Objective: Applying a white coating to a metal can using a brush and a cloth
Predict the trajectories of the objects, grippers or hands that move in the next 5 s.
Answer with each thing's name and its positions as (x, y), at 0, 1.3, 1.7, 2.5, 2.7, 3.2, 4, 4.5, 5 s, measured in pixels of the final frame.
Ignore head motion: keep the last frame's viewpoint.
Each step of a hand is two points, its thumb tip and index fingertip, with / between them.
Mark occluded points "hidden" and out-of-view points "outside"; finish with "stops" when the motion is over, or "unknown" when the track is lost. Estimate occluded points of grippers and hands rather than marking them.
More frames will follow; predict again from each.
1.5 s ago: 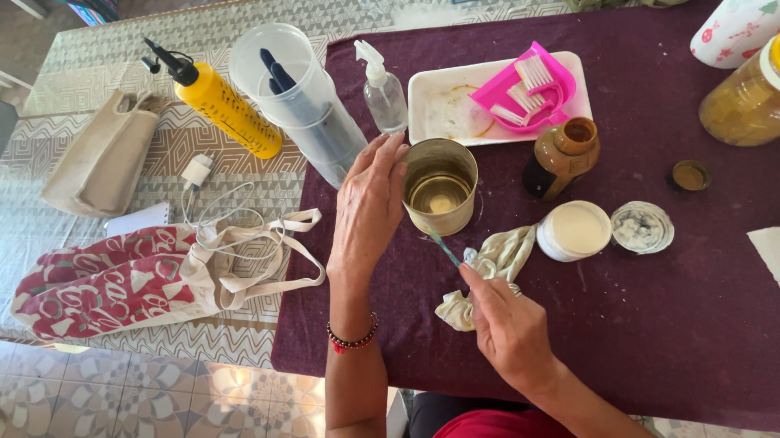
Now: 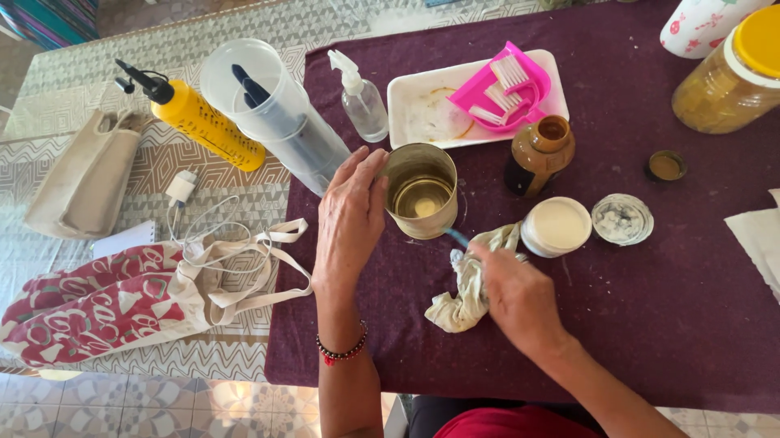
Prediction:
teal-handled paintbrush: (463, 242) (436, 266) (484, 221) (425, 264) (434, 252) (455, 244) (466, 234) (494, 214) (456, 245)
right hand: (489, 269)/(475, 254) (460, 294)/(446, 270) (501, 250)/(488, 225) (447, 298)/(437, 276) (448, 283)/(441, 260) (473, 277)/(461, 255) (481, 267)/(476, 243) (507, 245)/(498, 224) (479, 273)/(466, 253)

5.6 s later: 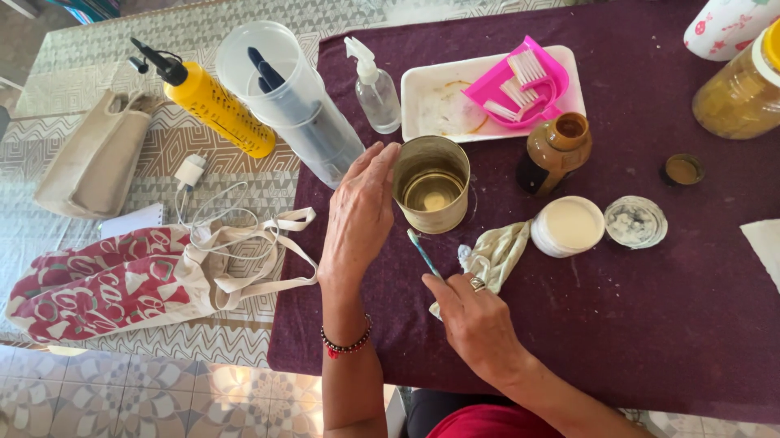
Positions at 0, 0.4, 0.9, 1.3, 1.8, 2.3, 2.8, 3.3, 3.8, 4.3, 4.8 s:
teal-handled paintbrush: (430, 264) (504, 228) (510, 271) (508, 269) (632, 249) (636, 237) (674, 242) (522, 223) (477, 215) (513, 196) (461, 220)
open metal can: (430, 184) (430, 184) (436, 185) (434, 187) (431, 181) (431, 169) (436, 166) (430, 165) stops
left hand: (392, 172)/(396, 146) (389, 176)/(396, 147) (426, 148)/(422, 143) (430, 131)/(411, 140) (383, 150)/(383, 144) (369, 157)/(371, 170) (387, 146)/(388, 123) (379, 161)/(374, 118) (394, 169)/(384, 122) (397, 169)/(387, 125) (392, 169)/(379, 123)
right hand: (443, 293)/(427, 276) (514, 263)/(500, 249) (524, 299)/(509, 288) (528, 305)/(523, 286) (656, 263)/(649, 251) (681, 239)/(661, 232) (724, 240)/(709, 242) (537, 249)/(531, 231) (493, 242)/(482, 216) (523, 215)/(515, 191) (485, 247)/(468, 225)

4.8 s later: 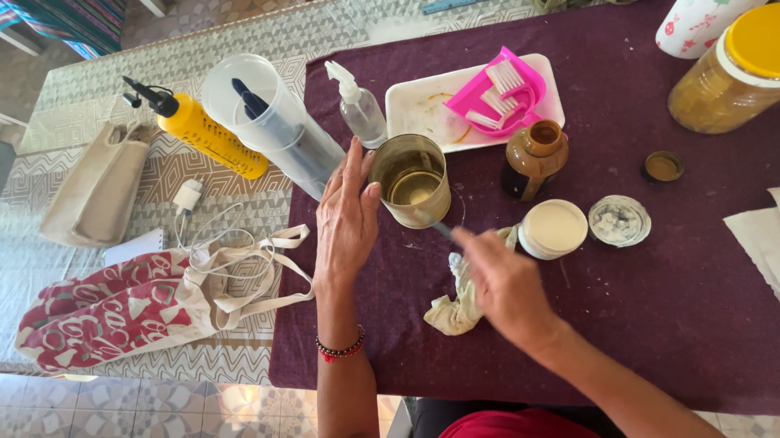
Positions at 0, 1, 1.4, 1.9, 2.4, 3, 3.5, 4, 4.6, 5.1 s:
teal-handled paintbrush: (446, 231) (466, 209) (461, 221) (436, 249) (461, 213) (465, 213) (432, 240) (420, 246) (440, 227) (478, 210)
right hand: (471, 256)/(453, 235) (481, 233)/(470, 211) (476, 245)/(464, 224) (450, 266)/(439, 251) (469, 243)/(463, 218) (477, 237)/(471, 216) (450, 269)/(437, 248) (437, 275)/(428, 252) (456, 258)/(446, 230) (489, 237)/(482, 211)

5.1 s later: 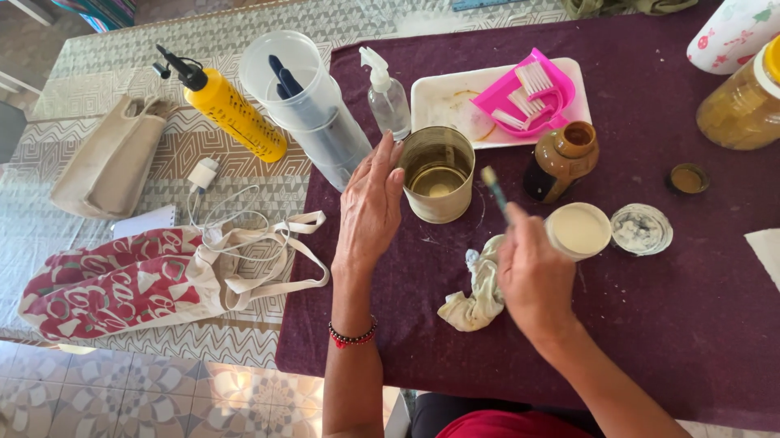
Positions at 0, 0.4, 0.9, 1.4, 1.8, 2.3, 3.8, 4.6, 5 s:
teal-handled paintbrush: (503, 206) (459, 231) (493, 209) (481, 240) (506, 259) (511, 259) (664, 244) (675, 244) (628, 258)
open metal can: (436, 174) (440, 172) (442, 172) (441, 172) (442, 175) (439, 176) (455, 184) stops
left hand: (400, 172)/(394, 135) (401, 171)/(395, 133) (398, 171)/(397, 131) (403, 169)/(400, 134) (427, 181)/(417, 178) (425, 198)/(419, 198) (400, 167)/(401, 145) (400, 169)/(392, 140) (398, 171)/(391, 143)
right hand: (513, 233)/(508, 207) (471, 261)/(461, 237) (501, 232)/(493, 212) (497, 260)/(485, 246) (526, 281)/(518, 261) (529, 283)/(521, 257) (696, 237)/(693, 244) (702, 236)/(706, 243) (629, 271)/(650, 274)

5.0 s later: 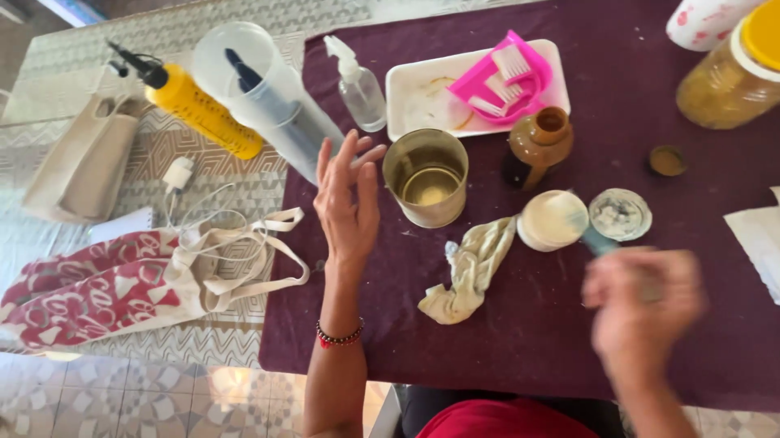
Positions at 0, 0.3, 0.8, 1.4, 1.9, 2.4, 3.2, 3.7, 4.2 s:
teal-handled paintbrush: (606, 247) (493, 240) (440, 249) (434, 246) (495, 228) (419, 240) (502, 226) (452, 236) (439, 244)
right hand: (607, 260)/(628, 263) (492, 266)/(494, 232) (449, 281)/(446, 250) (447, 282)/(442, 250) (498, 253)/(501, 228) (428, 270)/(425, 240) (504, 248)/(504, 218) (464, 265)/(454, 244) (454, 274)/(443, 251)

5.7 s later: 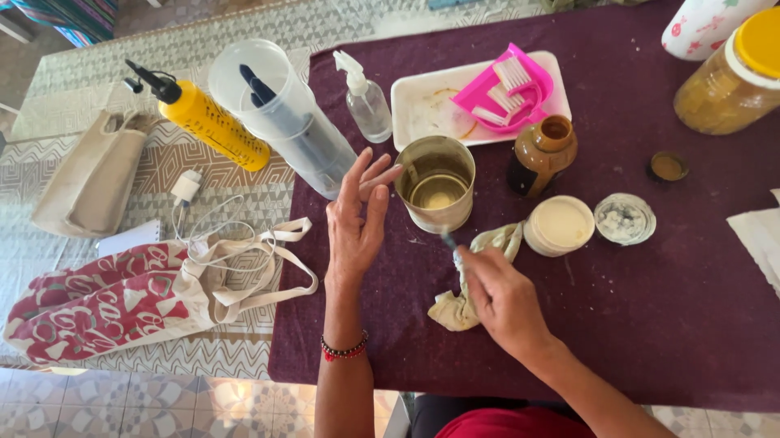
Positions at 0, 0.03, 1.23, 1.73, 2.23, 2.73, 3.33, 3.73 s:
teal-handled paintbrush: (453, 246) (448, 249) (463, 243) (424, 258) (413, 261) (443, 248) (437, 250) (518, 296)
open metal can: (435, 184) (436, 183) (437, 181) (434, 182) (419, 189) (414, 192) (414, 194) (426, 201)
left hand: (384, 186)/(372, 146) (385, 186)/(372, 146) (384, 186)/(372, 146) (368, 186)/(371, 151) (364, 200)/(360, 148) (366, 205)/(352, 150) (352, 214)/(341, 149) (398, 253)/(399, 235)
right hand: (467, 271)/(454, 250) (461, 275)/(447, 256) (480, 265)/(465, 247) (432, 287)/(425, 271) (425, 288)/(400, 274) (449, 269)/(437, 260) (444, 275)/(426, 258) (511, 325)/(513, 315)

